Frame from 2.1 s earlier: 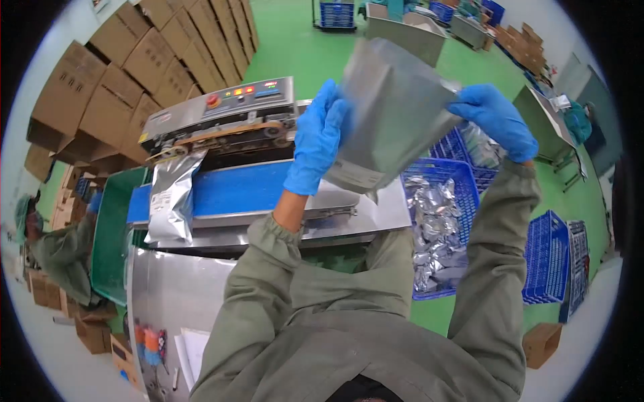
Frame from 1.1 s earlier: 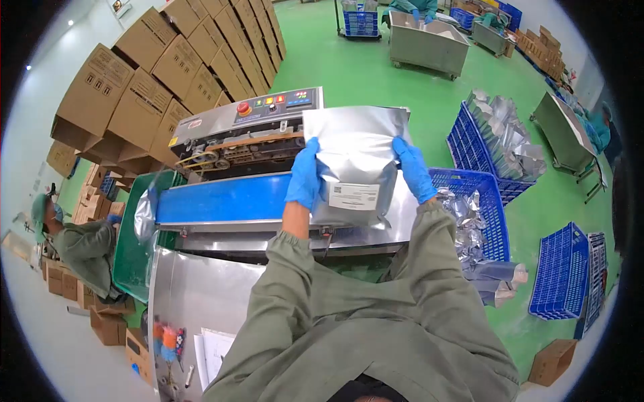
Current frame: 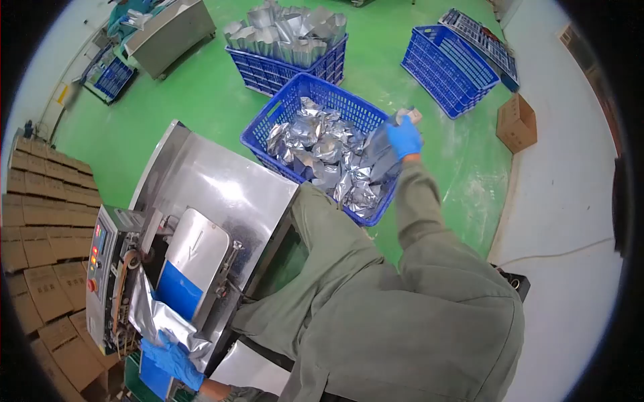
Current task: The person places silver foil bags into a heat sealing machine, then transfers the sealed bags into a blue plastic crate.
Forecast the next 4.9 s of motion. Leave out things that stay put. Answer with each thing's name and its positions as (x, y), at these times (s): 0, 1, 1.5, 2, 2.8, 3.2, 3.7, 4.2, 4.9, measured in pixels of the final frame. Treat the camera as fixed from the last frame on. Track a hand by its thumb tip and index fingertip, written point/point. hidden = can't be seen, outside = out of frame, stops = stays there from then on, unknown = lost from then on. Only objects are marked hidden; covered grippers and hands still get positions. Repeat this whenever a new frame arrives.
silver foil bag: (166, 322) outside outside hidden hidden hidden hidden hidden hidden
silver foil bag: (382, 151) (157, 164) (175, 170) (200, 198) (173, 301) (160, 352) stops
silver foil bag: hidden hidden hidden (396, 160) (396, 160) (394, 141) (104, 262) (123, 282) (134, 266)
left hand: (159, 332)/(143, 337) (102, 285)/(95, 272) (111, 285)/(107, 276) (134, 255)/(141, 242) (153, 315)/(139, 315) (142, 297)/(130, 288) (112, 248)/(102, 230) (126, 271)/(121, 253) (126, 258)/(135, 249)
right hand: (385, 127)/(388, 123) (105, 178)/(109, 170) (151, 199)/(153, 200) (153, 192)/(164, 195) (317, 162)/(324, 163) (379, 140)/(388, 145) (137, 142)/(169, 133) (152, 206)/(155, 201) (153, 190)/(167, 198)

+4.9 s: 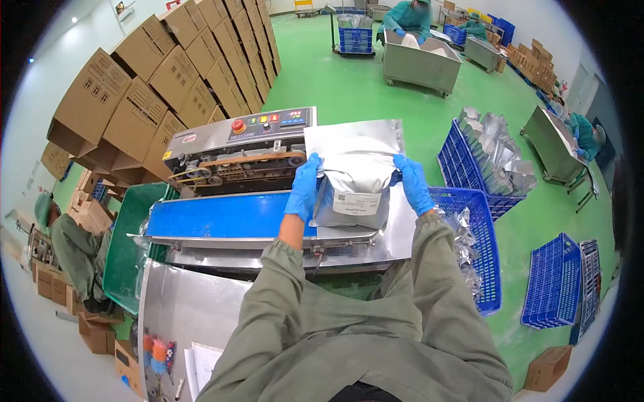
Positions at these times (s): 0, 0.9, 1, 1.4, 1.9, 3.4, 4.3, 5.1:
silver foil bag: (355, 173) (302, 214) (304, 218) (293, 213) (259, 207) hidden hidden hidden
silver foil bag: hidden hidden hidden (451, 260) (496, 191) (352, 185) (318, 220) (274, 218)
left hand: (312, 155)/(323, 160) (258, 186)/(255, 186) (263, 196)/(251, 180) (271, 189)/(255, 182) (390, 181)/(391, 169) (315, 161)/(327, 170) (275, 201)/(273, 188) (377, 201)/(378, 185)
right hand: (399, 158)/(394, 171) (359, 192)/(358, 195) (403, 204)/(400, 209) (455, 254)/(454, 262) (491, 180)/(488, 181) (395, 156)/(386, 162) (430, 236)/(431, 236) (506, 224)/(505, 239)

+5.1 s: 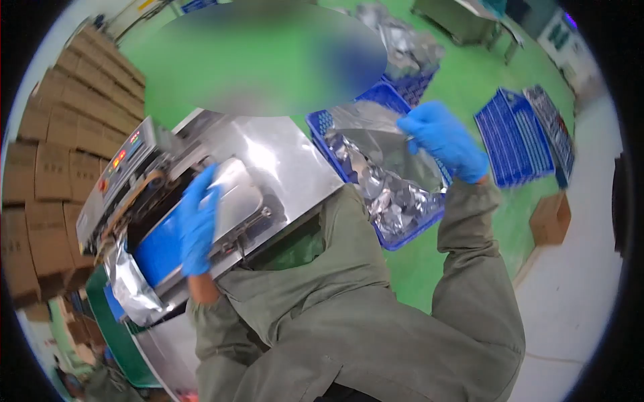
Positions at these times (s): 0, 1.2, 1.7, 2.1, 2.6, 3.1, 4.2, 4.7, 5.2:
silver foil bag: (387, 146) (160, 203) (178, 223) (179, 227) (154, 240) (132, 255) hidden hidden hidden
silver foil bag: hidden hidden hidden hidden (367, 156) (352, 122) (221, 134) (253, 173) (205, 218)
left hand: (216, 190)/(211, 170) (147, 188)/(159, 178) (160, 202)/(173, 202) (141, 242)/(133, 233) (140, 254)/(136, 255) (195, 190)/(189, 177) (139, 203)/(149, 197) (175, 194)/(184, 190) (144, 219)/(156, 214)
right hand: (401, 123)/(413, 141) (216, 130)/(217, 130) (210, 160)/(221, 168) (293, 144)/(288, 148) (371, 145)/(371, 151) (351, 76)/(356, 89) (187, 162)/(191, 160) (227, 151)/(230, 162) (218, 179)/(220, 181)

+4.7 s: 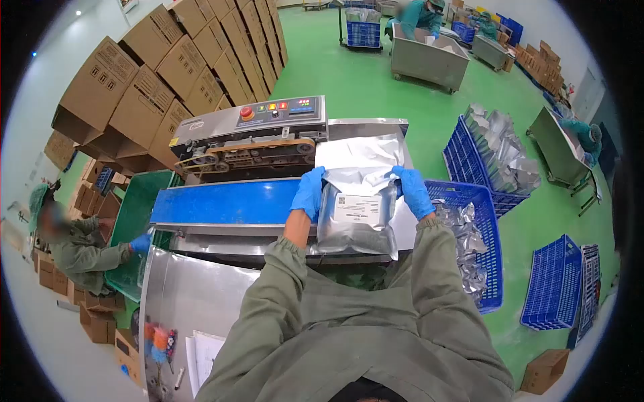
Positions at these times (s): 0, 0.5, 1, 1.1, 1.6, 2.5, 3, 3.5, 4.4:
silver foil bag: (357, 198) (289, 206) (183, 222) (175, 222) (159, 205) (159, 205) hidden hidden hidden
silver foil bag: hidden hidden (460, 215) (453, 220) (486, 154) (359, 167) (368, 164) (360, 160) (286, 198)
left hand: (321, 169)/(326, 172) (277, 166)/(286, 171) (249, 184)/(241, 177) (258, 185)/(247, 175) (355, 175)/(351, 160) (339, 143)/(337, 150) (321, 146)/(325, 161) (316, 148)/(327, 157) (284, 186)/(275, 169)
right hand: (396, 169)/(389, 177) (370, 183)/(367, 186) (454, 219)/(454, 225) (449, 223)/(450, 229) (474, 160)/(476, 167) (413, 92)/(403, 81) (406, 155)/(406, 154) (401, 144)/(393, 149) (451, 222)/(450, 226)

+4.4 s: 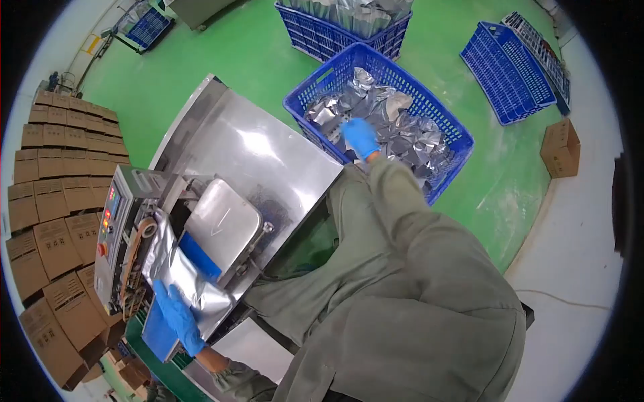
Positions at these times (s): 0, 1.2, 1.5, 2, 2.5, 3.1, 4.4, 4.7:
silver foil bag: (184, 276) outside outside hidden hidden hidden hidden hidden
silver foil bag: hidden (116, 356) (115, 397) (123, 339) (166, 297) (177, 289) outside outside
left hand: (163, 296)/(148, 287) (136, 266)/(147, 255) (129, 283)/(147, 276) (133, 251)/(143, 239) (158, 241)/(173, 245) (158, 312)/(154, 313) (127, 287)/(140, 281) (127, 284)/(132, 274)
right hand: (339, 128)/(344, 129) (152, 170)/(136, 163) (166, 211)/(167, 203) (154, 176)/(166, 178) (178, 190)/(193, 198) (390, 138)/(396, 143) (224, 268)/(172, 231) (189, 228)/(181, 217)

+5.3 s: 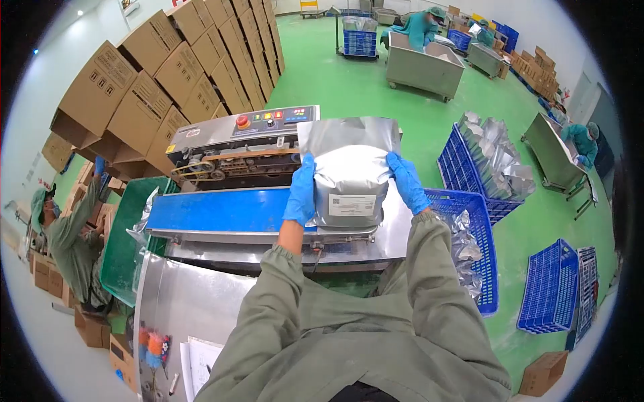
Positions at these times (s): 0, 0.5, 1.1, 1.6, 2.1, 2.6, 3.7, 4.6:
silver foil bag: (349, 173) (333, 200) (266, 213) (263, 205) (146, 219) (146, 219) (146, 219) hidden
silver foil bag: hidden hidden (438, 291) (457, 266) (446, 188) (348, 164) (346, 177) (302, 205)
left hand: (311, 158)/(327, 163) (299, 177)/(308, 185) (255, 204)/(243, 193) (297, 199)/(290, 195) (393, 155)/(399, 140) (310, 160)/(305, 150) (306, 157)/(316, 166) (266, 180)/(272, 186)
right hand: (392, 157)/(383, 163) (369, 173)/(365, 189) (449, 280)/(450, 284) (469, 254)/(469, 258) (486, 134)/(489, 131) (384, 183)/(381, 169) (392, 157)/(385, 155) (351, 174)/(343, 183)

